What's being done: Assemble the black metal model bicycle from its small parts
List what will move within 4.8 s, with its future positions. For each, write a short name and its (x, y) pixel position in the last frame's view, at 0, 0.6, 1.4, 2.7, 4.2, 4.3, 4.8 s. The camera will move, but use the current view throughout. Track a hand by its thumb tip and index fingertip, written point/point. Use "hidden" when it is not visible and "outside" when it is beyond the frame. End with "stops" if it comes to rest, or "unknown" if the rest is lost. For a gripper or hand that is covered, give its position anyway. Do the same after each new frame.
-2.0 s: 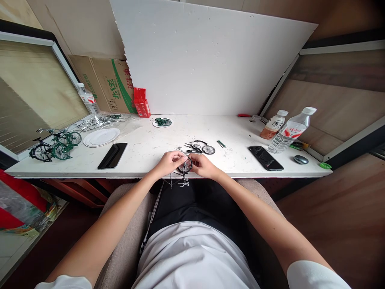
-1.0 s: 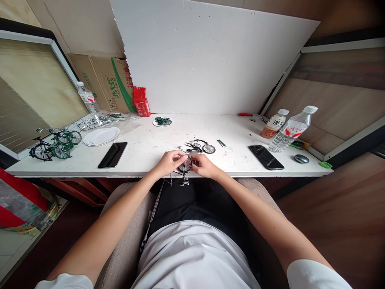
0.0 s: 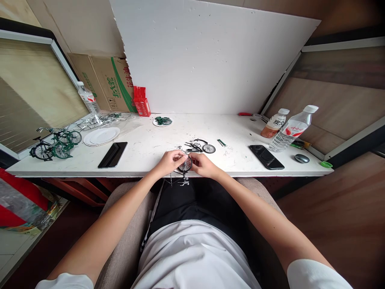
black model bicycle frame with one wheel: (182, 169) (182, 167) (184, 166) (184, 165) (171, 149) stops
left hand: (188, 157)/(187, 159) (187, 155)/(185, 158) (188, 162)/(185, 155) (189, 161)/(185, 158) (172, 141)/(171, 143) stops
right hand: (191, 165)/(192, 165) (190, 165)/(187, 164) (191, 165)/(189, 162) (188, 159)/(188, 160) (207, 153)/(199, 151) (207, 151)/(199, 151) (201, 151)/(199, 153)

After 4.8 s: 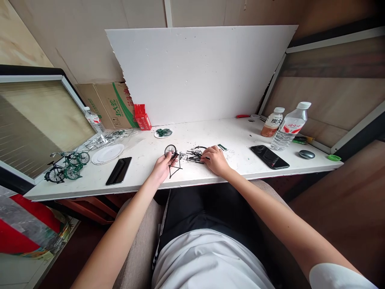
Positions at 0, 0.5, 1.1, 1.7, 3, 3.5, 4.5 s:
right hand: (202, 158)/(201, 161) (201, 158)/(201, 160) (205, 151)/(205, 155) (208, 149)/(207, 154) (202, 157)/(202, 160) (207, 152)/(205, 155) (203, 156)/(203, 158)

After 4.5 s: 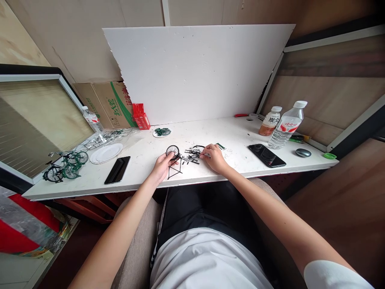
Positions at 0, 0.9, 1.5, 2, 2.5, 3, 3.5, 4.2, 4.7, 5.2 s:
black model bicycle frame with one wheel: (174, 160) (174, 160) (174, 160) (177, 162) (180, 164) (172, 153) (188, 160) stops
left hand: (175, 153)/(175, 154) (175, 154)/(175, 154) (176, 153)/(175, 155) (180, 157)/(179, 156) (184, 164)/(182, 161) (179, 154)/(176, 153) (195, 163)/(193, 162) (195, 164)/(194, 161) (193, 163)/(195, 162) (192, 162)/(195, 160)

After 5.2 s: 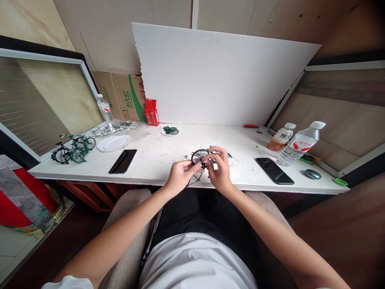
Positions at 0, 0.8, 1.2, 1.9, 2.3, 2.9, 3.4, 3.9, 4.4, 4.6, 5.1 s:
right hand: (208, 159)/(204, 160) (203, 161)/(203, 160) (202, 161)/(203, 159) (205, 162)/(199, 164) (205, 163)/(199, 165) (205, 164)/(199, 166) (203, 164)/(199, 165) stops

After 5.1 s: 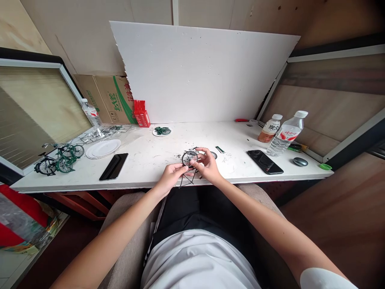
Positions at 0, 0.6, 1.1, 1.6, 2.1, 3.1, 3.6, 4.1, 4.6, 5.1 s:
black model bicycle frame with one wheel: (189, 165) (187, 167) (189, 166) (172, 160) (164, 158) (163, 159) (162, 158) (161, 156) (162, 154) (177, 160)
left hand: (192, 166)/(193, 167) (191, 166)/(192, 162) (190, 166)/(191, 162) (174, 154)/(175, 154) (165, 152)/(166, 154) (163, 153)/(166, 154) (162, 152)/(165, 151) (161, 150)/(162, 150) (162, 149)/(163, 150) (181, 161)/(179, 154)
right hand: (192, 161)/(196, 150) (190, 163)/(189, 160) (191, 164)/(192, 159) (196, 157)/(196, 155) (194, 164)/(193, 163) (175, 159)/(174, 155) (172, 167)/(175, 167) (180, 182)/(177, 178) (181, 178)/(179, 179) (186, 170)/(184, 169)

